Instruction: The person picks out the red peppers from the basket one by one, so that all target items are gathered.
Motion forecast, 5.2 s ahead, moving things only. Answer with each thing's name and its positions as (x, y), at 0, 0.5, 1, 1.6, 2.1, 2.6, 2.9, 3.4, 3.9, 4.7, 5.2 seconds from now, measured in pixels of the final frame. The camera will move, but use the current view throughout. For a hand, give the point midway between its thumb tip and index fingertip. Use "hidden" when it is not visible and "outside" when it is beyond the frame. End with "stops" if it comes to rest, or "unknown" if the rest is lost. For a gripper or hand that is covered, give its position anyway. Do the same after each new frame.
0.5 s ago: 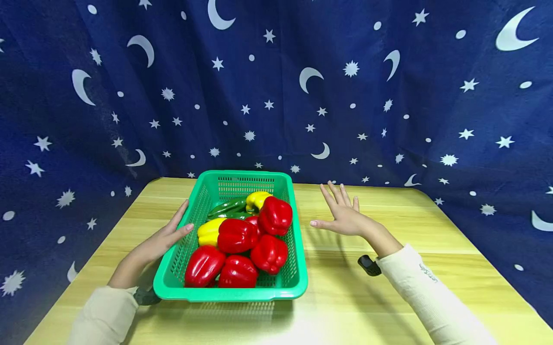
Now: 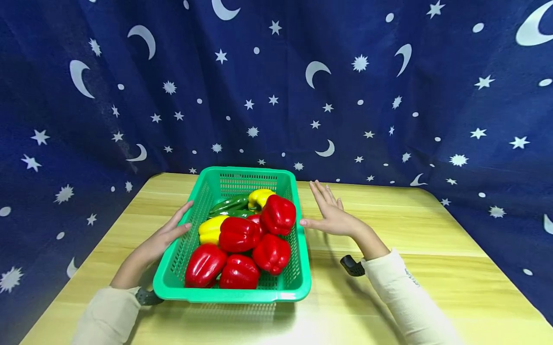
red bell pepper: (278, 214) (278, 214) (278, 214) (279, 213) (283, 207) (301, 195) (315, 189) (320, 194) (319, 202) (317, 210) (318, 212)
right hand: (311, 201) (294, 203) (289, 209) (286, 214) (288, 209) (306, 197) (319, 193) (325, 196) (324, 205) stops

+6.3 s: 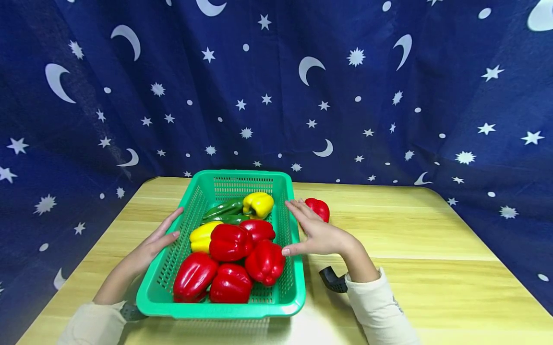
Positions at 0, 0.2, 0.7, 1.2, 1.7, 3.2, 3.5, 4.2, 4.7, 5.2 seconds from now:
red bell pepper: (264, 263) (264, 263) (264, 263) (266, 260) (269, 259) (337, 202) (344, 201) (353, 204) (350, 213) (349, 216)
right hand: (290, 227) (278, 240) (271, 258) (270, 259) (274, 257) (345, 202) (355, 201) (364, 206) (360, 215) (363, 219)

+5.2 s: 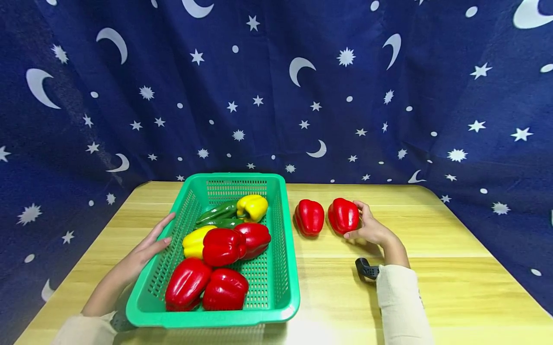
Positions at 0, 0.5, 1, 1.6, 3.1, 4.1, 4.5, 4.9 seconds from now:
right hand: (358, 219) (358, 215) (357, 208) (349, 203) (301, 205) (241, 232) (230, 243) (231, 250)

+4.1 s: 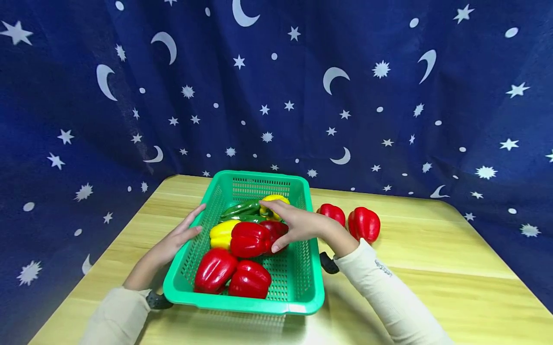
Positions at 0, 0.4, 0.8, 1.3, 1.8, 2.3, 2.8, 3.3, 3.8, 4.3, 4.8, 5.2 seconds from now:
red bell pepper: (251, 240) (251, 240) (252, 241) (256, 242) (258, 244) (261, 246) (261, 246) (262, 247) (265, 240) (268, 234) (290, 223) (311, 215)
right hand: (269, 228) (257, 237) (259, 244) (264, 244) (264, 246) (268, 246) (268, 246) (269, 246) (273, 239) (278, 232) (302, 222) (325, 214)

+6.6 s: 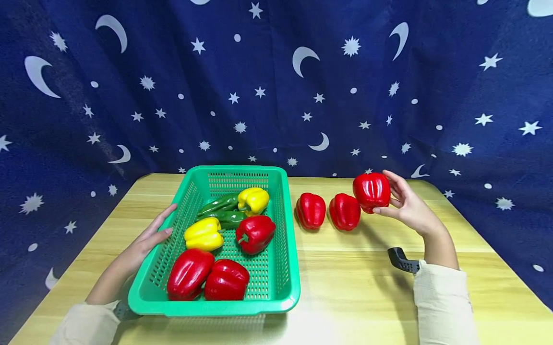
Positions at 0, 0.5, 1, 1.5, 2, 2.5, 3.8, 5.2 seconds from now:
red bell pepper: (372, 192) (385, 199) (383, 207) (381, 212) stops
right hand: (386, 190) (399, 199) (397, 206) (395, 212) (396, 214) (397, 213) (396, 201) (235, 281)

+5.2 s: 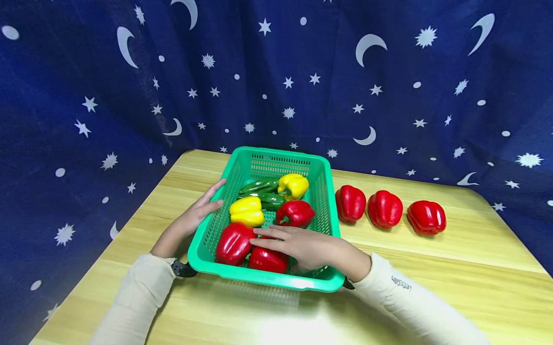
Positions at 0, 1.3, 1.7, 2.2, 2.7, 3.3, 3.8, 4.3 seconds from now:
red bell pepper: (269, 257) (323, 218) (353, 214) (365, 216) (362, 225) (354, 237) stops
right hand: (276, 259) (331, 221) (365, 218) (377, 220) (371, 230) (362, 240) stops

